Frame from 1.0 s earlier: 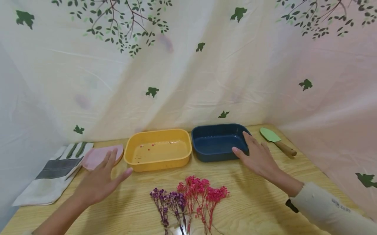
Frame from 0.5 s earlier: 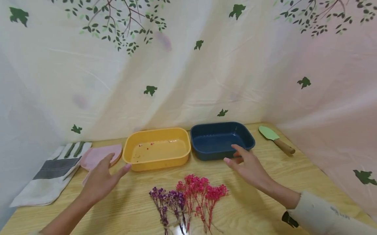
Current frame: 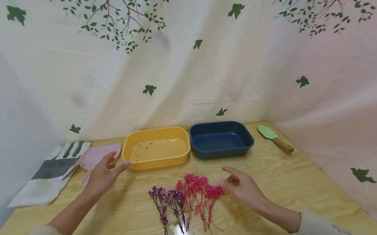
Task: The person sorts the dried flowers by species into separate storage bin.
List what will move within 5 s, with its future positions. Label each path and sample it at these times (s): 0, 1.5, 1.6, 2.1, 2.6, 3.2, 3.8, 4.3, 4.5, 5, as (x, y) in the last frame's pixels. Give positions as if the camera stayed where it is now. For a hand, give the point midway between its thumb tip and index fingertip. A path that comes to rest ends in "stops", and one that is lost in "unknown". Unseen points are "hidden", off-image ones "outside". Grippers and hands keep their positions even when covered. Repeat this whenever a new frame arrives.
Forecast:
pink dried flower sprig: (212, 200) (212, 199) (212, 199) (215, 196) (212, 181) (194, 164) (179, 149) (171, 138) (169, 135) (172, 138)
right hand: (221, 174) (211, 198) (212, 197) (215, 195) (212, 176) (194, 162) (180, 149) (172, 137) (170, 135) (172, 138)

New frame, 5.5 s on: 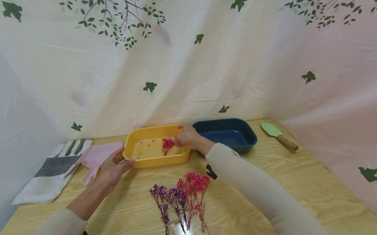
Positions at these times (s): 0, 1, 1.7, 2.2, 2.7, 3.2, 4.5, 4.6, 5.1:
pink dried flower sprig: (200, 196) (200, 196) (200, 196) (200, 196) (198, 194) (201, 186) (202, 181) (201, 178) (200, 174)
pink dried flower sprig: (189, 196) (189, 196) (189, 196) (189, 196) (189, 196) (191, 195) (192, 192) (191, 190) (186, 187)
right hand: (176, 135) (190, 160) (204, 185) (200, 194) (198, 196) (206, 189) (210, 186) (210, 183) (206, 182)

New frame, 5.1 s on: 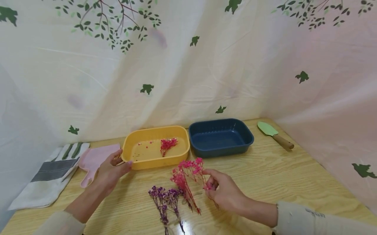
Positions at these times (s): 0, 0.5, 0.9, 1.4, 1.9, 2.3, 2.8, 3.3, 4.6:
pink dried flower sprig: (198, 174) (198, 180) (199, 172) (200, 166) (189, 152) (176, 140) (170, 129) (162, 128) (153, 145)
pink dried flower sprig: (184, 186) (190, 198) (183, 204) stops
right hand: (204, 182) (207, 184) (209, 176) (204, 174) (191, 163) (177, 149) (170, 137) (164, 136) (177, 160)

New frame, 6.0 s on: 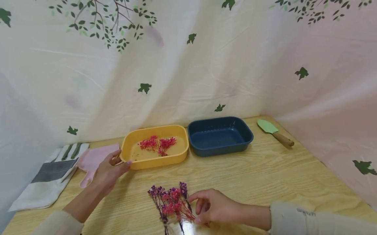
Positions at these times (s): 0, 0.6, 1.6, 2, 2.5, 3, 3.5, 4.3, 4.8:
pink dried flower sprig: (178, 207) (179, 206) (171, 173) (168, 152) (159, 134) (158, 132) (156, 139) stops
left hand: (126, 156) (126, 155) (126, 155) (126, 156) (126, 156) (126, 156) (126, 155) (126, 155) (119, 161)
right hand: (191, 210) (193, 215) (179, 184) (173, 160) (165, 143) (163, 139) (164, 140) (184, 135) (210, 133)

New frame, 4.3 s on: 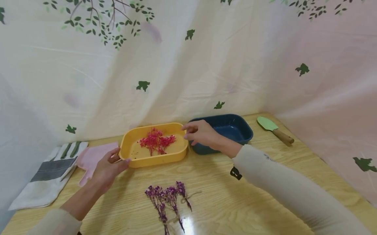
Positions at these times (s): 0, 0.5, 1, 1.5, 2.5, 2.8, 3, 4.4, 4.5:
purple dried flower sprig: (157, 202) (157, 202) (157, 202) (157, 202) (157, 202) (158, 203) (158, 202) (153, 187) (155, 187)
purple dried flower sprig: (173, 202) (173, 202) (173, 202) (173, 202) (173, 202) (173, 202) (173, 202) (162, 189) (164, 189)
left hand: (125, 154) (118, 160) (127, 174) (146, 197) (155, 207) (157, 208) (158, 208) (156, 193) (159, 193)
right hand: (183, 133) (209, 131) (241, 124) (254, 123) (250, 131) stops

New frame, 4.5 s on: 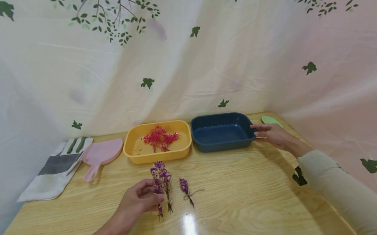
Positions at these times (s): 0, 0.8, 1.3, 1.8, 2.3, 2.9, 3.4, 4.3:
purple dried flower sprig: (158, 183) (167, 185) (169, 184) (168, 179) (181, 171) (193, 138) (205, 124) (206, 135)
purple dried flower sprig: (167, 186) (184, 193) (180, 184) stops
left hand: (162, 189) (172, 192) (173, 192) (172, 185) (184, 176) (196, 142) (209, 129) (204, 124)

